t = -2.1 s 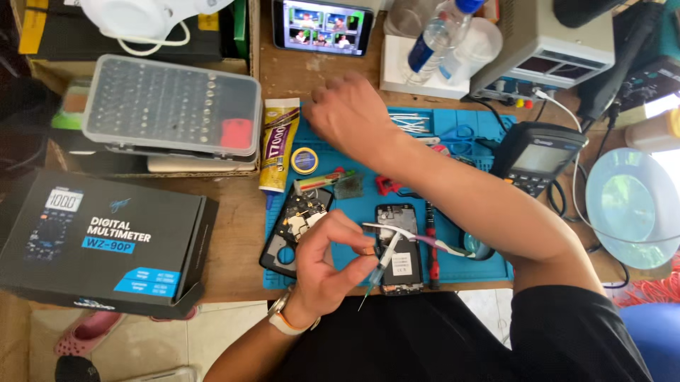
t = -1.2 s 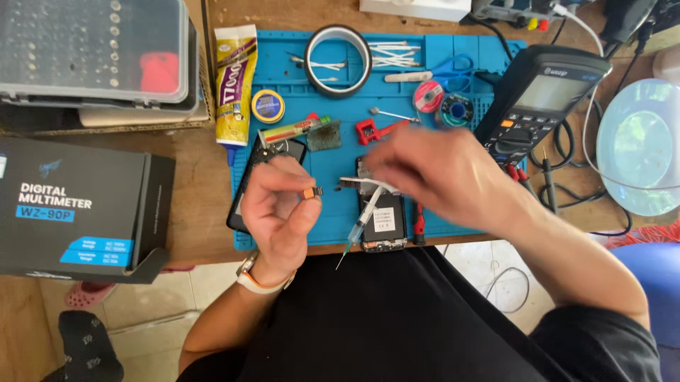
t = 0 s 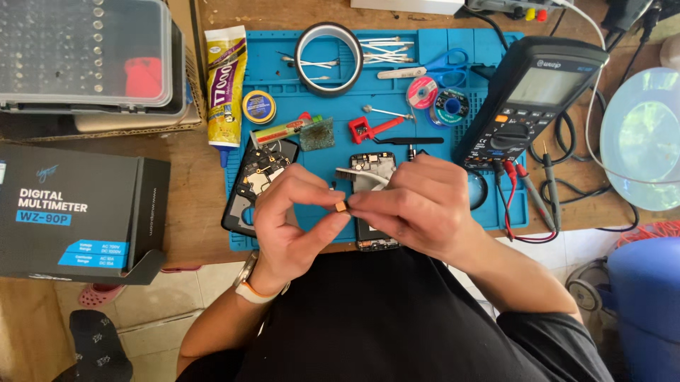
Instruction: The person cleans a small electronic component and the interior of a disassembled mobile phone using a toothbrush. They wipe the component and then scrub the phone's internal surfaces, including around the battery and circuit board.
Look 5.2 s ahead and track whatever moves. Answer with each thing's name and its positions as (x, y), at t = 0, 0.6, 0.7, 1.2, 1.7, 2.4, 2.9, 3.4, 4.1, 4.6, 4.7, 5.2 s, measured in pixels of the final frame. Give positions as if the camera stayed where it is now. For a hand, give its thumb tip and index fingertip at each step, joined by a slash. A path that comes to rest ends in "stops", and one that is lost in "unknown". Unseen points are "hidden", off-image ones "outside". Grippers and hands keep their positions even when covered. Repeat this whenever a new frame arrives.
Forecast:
small camera module with orange flex: (341, 206) (347, 213) (348, 214) (353, 220) (336, 206) (330, 203) (342, 206) (338, 205) (345, 207) (346, 209) (345, 207) (344, 198)
white cotton swab: hidden (394, 193) (394, 193) (391, 196) (383, 196) (391, 193) (368, 199) (367, 202) (356, 206) (359, 213) (359, 208) (401, 205)
left hand: (349, 212)/(340, 196) (360, 215)/(364, 209) (361, 216)/(362, 204) (359, 221)/(359, 208) (349, 212)/(338, 197) (339, 209)/(329, 194) (349, 216)/(340, 198) (349, 213)/(338, 198) (356, 213)/(345, 198) (357, 214)/(346, 201) (356, 210)/(346, 197) (348, 203)/(337, 193)
right hand: (355, 206)/(348, 201) (361, 212)/(362, 203) (360, 216)/(361, 206) (357, 220)/(358, 206) (352, 211)/(398, 203) (385, 195)/(378, 192) (383, 192)/(375, 199) (365, 202)/(361, 198) (363, 206)/(368, 201) (369, 214)/(374, 207) (370, 210)/(370, 202) (399, 206)/(406, 196)

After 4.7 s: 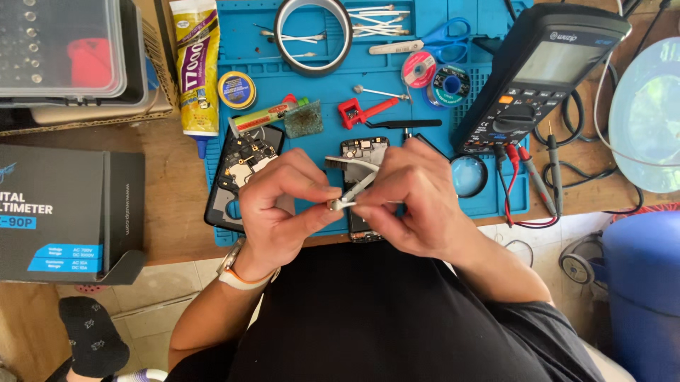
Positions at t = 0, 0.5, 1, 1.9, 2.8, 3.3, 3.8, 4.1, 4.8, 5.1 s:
small camera module with orange flex: (333, 205) (331, 194) (350, 194) (322, 198) (314, 199) (314, 196) (260, 175) (225, 174) hidden hidden
white cotton swab: (348, 205) (394, 191) stops
black curved tweezers: (405, 124) (405, 124) (398, 123) (373, 197) (355, 204) (352, 198) (291, 178) (258, 171) (438, 155) (436, 168)
left hand: (344, 208)/(334, 194) (336, 200)/(324, 188) (354, 199)/(342, 188) (325, 209)/(313, 191) (317, 211)/(306, 192) (313, 214)/(296, 179) (348, 358)/(354, 331) (341, 341)/(345, 318) (342, 220)/(311, 220) (342, 202)/(329, 209)
right hand: (359, 209)/(359, 199) (393, 198)/(400, 186) (440, 130)/(429, 139) (394, 209)/(384, 178) (375, 215)/(376, 193) (367, 207)/(375, 191) (288, 178)/(298, 174) (252, 171)/(264, 169) (428, 159)/(430, 151) (418, 169)/(419, 164)

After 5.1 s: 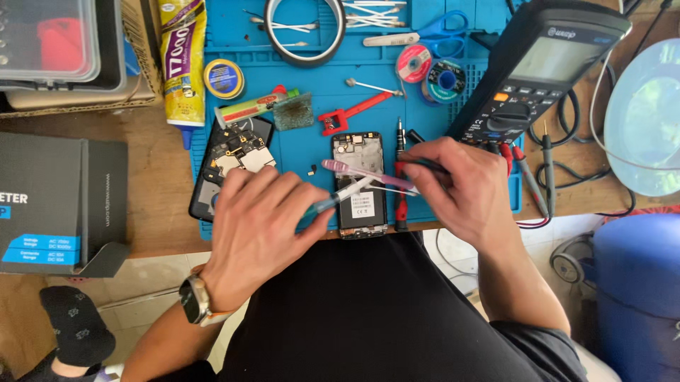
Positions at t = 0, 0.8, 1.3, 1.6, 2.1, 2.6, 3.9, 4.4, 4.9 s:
tiny black and silver phone component: (312, 170) (312, 170) (312, 170) (312, 170) hidden hidden (336, 197) (325, 193) (329, 198)
white cotton swab: (391, 190) (391, 190) (391, 190) (391, 190) (391, 190) (391, 190) (391, 190) (372, 183) (365, 201)
syringe with green needle: (348, 191) (353, 185) (378, 188) (379, 202) (366, 213) stops
black curved tweezers: (427, 164) (406, 183) (429, 194) (425, 206) (420, 199) (384, 187) (424, 174) (416, 183) (407, 194)
left hand: (330, 198)/(317, 204) (339, 194)/(325, 178) (326, 177)/(312, 163) (317, 172)/(297, 168) (308, 151)/(299, 174) (309, 159)/(309, 178) (348, 197)/(337, 189) (336, 193)/(322, 186) (340, 201)/(324, 193)
right hand: (408, 165)/(410, 160) (372, 213)/(380, 177) (396, 206)/(412, 189) (398, 220)/(408, 206) (392, 203)/(401, 195) (362, 194)/(370, 180) (391, 180)/(390, 173) (382, 186)/(396, 179) (371, 192)/(374, 191)

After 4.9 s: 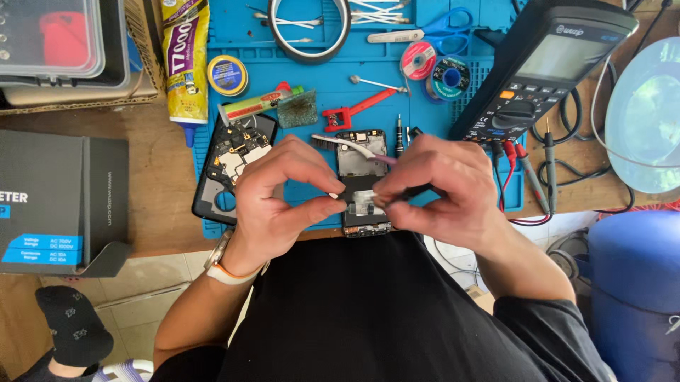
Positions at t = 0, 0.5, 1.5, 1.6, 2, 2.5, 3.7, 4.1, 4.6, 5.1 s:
tiny black and silver phone component: (335, 195) (334, 198) (333, 196) (332, 195) (332, 192) (332, 193) (355, 201) (353, 204) (350, 207) (311, 187)
white cotton swab: (374, 198) (356, 195) (353, 196) (353, 194) (352, 194) (352, 196) (377, 181) stops
black curved tweezers: (416, 191) (404, 201) (400, 202) (399, 200) (400, 209) (399, 207) (392, 188) (388, 190) (389, 189) (364, 198)
left hand: (348, 198)/(332, 190) (345, 201)/(331, 190) (344, 202)/(332, 189) (346, 199)/(332, 188) (343, 197)/(331, 187) (344, 201)/(331, 188) (359, 207)/(354, 195) (357, 217)/(343, 204) (356, 211)/(350, 198) (319, 194)/(306, 181)
right hand: (380, 188)/(383, 188) (371, 197)/(376, 193) (369, 195)/(372, 194) (368, 198)/(373, 189) (369, 210)/(372, 191) (366, 208)/(374, 194) (355, 200)/(355, 196) (348, 208)/(355, 210) (355, 199)/(358, 200) (350, 201)/(357, 193)

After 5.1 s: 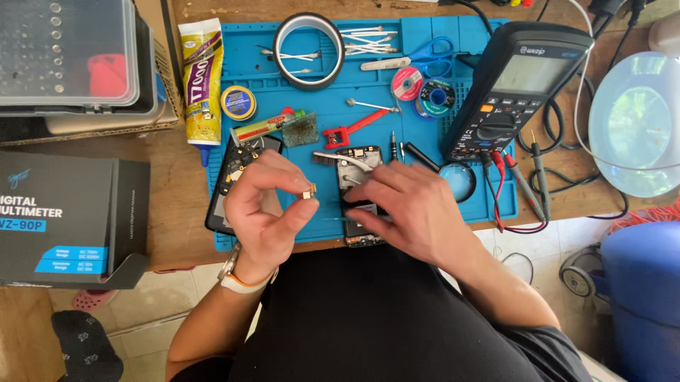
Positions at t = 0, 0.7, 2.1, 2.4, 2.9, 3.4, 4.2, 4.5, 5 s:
tiny black and silver phone component: (309, 192) (314, 196) (306, 198) (309, 188) (307, 192) (299, 195) (298, 201) (299, 201) (274, 196)
syringe with green needle: hidden (379, 216) (366, 205) (339, 191) stops
pink and white toothbrush: (364, 166) (364, 166) (364, 166) (365, 168) (395, 171) (371, 205) (375, 196) (376, 197) (363, 220)
black curved tweezers: (359, 204) (334, 185) stops
left hand: (316, 198)/(305, 188) (324, 201)/(308, 193) (314, 203)/(302, 194) (315, 195)/(302, 187) (314, 197)/(301, 189) (307, 197)/(296, 191) (306, 204)/(293, 198) (306, 207)/(293, 200) (286, 205)/(273, 197)
right hand: (346, 207)/(353, 200) (375, 223)/(384, 209) (370, 218)/(375, 207) (377, 182)/(384, 170) (406, 181)/(411, 173) (381, 216)/(392, 201) (379, 207)/(388, 193) (380, 208)/(390, 196) (367, 222)/(376, 214)

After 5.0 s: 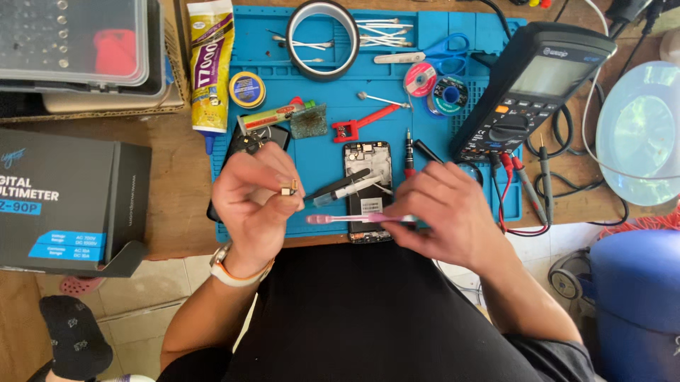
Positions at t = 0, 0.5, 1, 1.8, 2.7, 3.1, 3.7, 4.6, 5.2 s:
tiny black and silver phone component: (289, 189) (305, 201) (296, 202) (303, 200) (261, 180) hidden hidden hidden hidden
syringe with green needle: (354, 188) (354, 188) (354, 188) (354, 188) (354, 188) (355, 190) (356, 192) (355, 188) (296, 207)
pink and white toothbrush: (372, 218) (352, 206) (352, 206) (352, 206) (352, 206) (363, 203) (381, 199) (354, 191) (315, 195)
black curved tweezers: (342, 183) (324, 190) (322, 175) (322, 187) (265, 176) (218, 175) (435, 163) (449, 191) (393, 193)
left hand: (301, 198)/(287, 190) (316, 209)/(300, 199) (304, 209)/(291, 198) (310, 207)/(299, 196) (347, 321)/(326, 304) (343, 301)/(327, 287) (358, 213)/(351, 198) (347, 197)/(339, 187) (291, 203)/(285, 209)
right hand: (378, 220)/(388, 213) (328, 181)/(351, 177) (337, 177)/(348, 168) (361, 178)/(356, 183) (301, 169)/(311, 159) (251, 174)/(266, 163) (441, 172)/(446, 165) (406, 177)/(416, 159) (379, 203)/(398, 189)

